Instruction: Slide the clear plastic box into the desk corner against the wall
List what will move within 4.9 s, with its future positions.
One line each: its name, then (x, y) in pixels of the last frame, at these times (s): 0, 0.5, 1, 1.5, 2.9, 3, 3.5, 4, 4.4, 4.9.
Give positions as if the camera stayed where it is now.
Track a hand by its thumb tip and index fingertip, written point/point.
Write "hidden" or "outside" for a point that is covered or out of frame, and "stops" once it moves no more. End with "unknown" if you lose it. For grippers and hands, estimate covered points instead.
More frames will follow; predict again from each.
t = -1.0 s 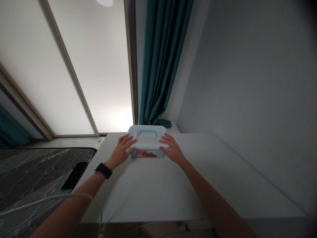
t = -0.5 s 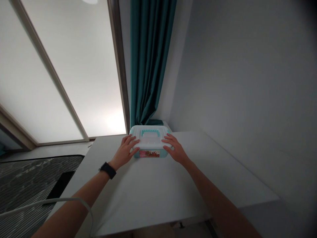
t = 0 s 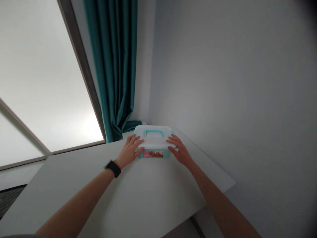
clear plastic box with white lid and teal handle: (153, 141) (168, 135) (170, 133) stops
left hand: (143, 148)/(144, 142) (159, 140)/(162, 136) (161, 137)/(161, 133) (159, 132)/(160, 131) (114, 162)/(117, 154) (108, 170)/(112, 161) (96, 189)/(99, 178) (95, 187)/(99, 178) (94, 187)/(99, 182) (70, 188)/(76, 184)
right hand: (169, 147)/(166, 142) (185, 135)/(181, 134) (190, 134)/(184, 133) (191, 134)/(184, 132) (134, 158)/(130, 150) (127, 166)/(123, 159) (108, 190)/(114, 171) (106, 191)/(111, 172) (109, 190)/(109, 177) (103, 195)/(106, 178)

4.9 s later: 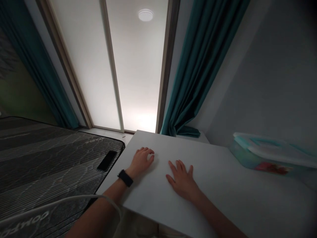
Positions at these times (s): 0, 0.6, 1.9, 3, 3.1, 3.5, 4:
black smartphone: (107, 160) (110, 157) (175, 154) (176, 156) (176, 156) (176, 156) (174, 157)
left hand: (152, 155)/(153, 154) (113, 161)/(106, 155) (167, 147)/(168, 148) (169, 149)/(171, 147) (170, 150)/(171, 147) (170, 149)/(171, 148) (167, 146)/(167, 149)
right hand: (168, 174)/(170, 163) (169, 178)/(171, 165) (175, 163)/(175, 154) (177, 168)/(173, 154) (177, 169)/(173, 154) (176, 166)/(173, 154) (174, 168)/(172, 154)

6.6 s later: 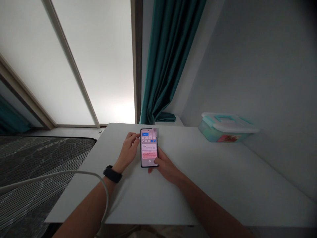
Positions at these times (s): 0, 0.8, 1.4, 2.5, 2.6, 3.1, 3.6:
right hand: (151, 162)/(147, 147) (154, 150)/(148, 144) (150, 156)/(148, 145) stops

